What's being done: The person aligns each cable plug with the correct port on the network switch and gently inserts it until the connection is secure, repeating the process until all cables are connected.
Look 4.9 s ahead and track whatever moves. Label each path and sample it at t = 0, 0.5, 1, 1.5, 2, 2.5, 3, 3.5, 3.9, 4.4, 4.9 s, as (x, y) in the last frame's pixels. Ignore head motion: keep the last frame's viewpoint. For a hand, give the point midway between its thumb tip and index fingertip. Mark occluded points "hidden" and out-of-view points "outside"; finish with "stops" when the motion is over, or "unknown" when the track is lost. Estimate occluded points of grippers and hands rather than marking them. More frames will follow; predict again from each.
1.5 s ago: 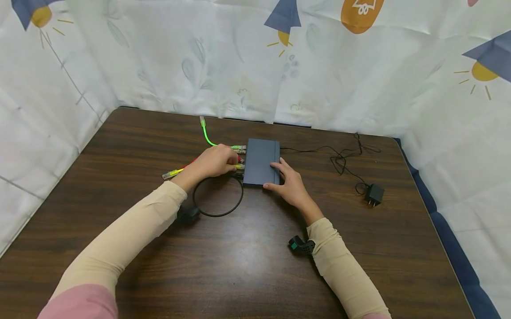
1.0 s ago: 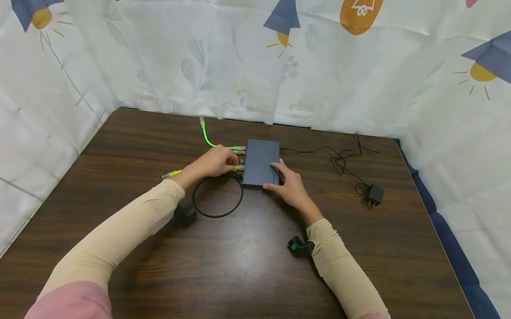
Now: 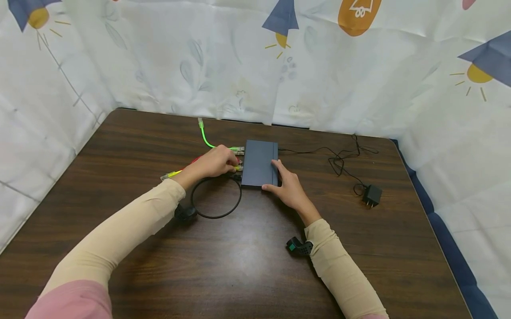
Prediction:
yellow ethernet cable: (176, 173) (176, 174) (177, 174) (176, 174) (235, 168) stops
red ethernet cable: (196, 159) (196, 159) (196, 159) (196, 159) (239, 161) stops
left hand: (229, 171) (229, 172) (227, 172) (228, 170) (228, 168) (227, 163) stops

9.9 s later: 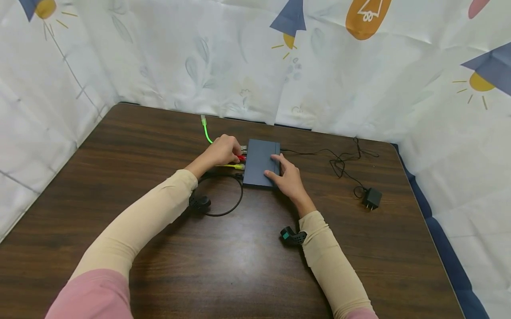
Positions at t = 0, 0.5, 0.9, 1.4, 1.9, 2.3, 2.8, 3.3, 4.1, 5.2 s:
left hand: (231, 160) (232, 160) (231, 161) (231, 157) (231, 152) stops

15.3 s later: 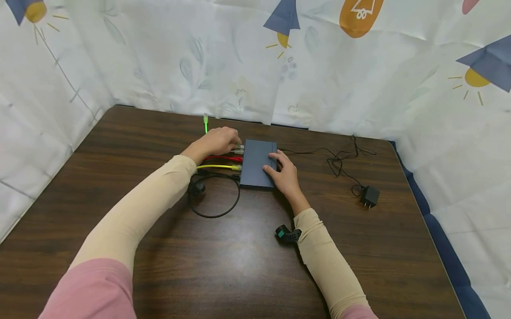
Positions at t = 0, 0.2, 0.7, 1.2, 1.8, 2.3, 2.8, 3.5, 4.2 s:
left hand: (230, 147) (230, 147) (231, 147) (233, 147) (230, 145) (221, 147) (219, 147) (216, 142) (216, 140)

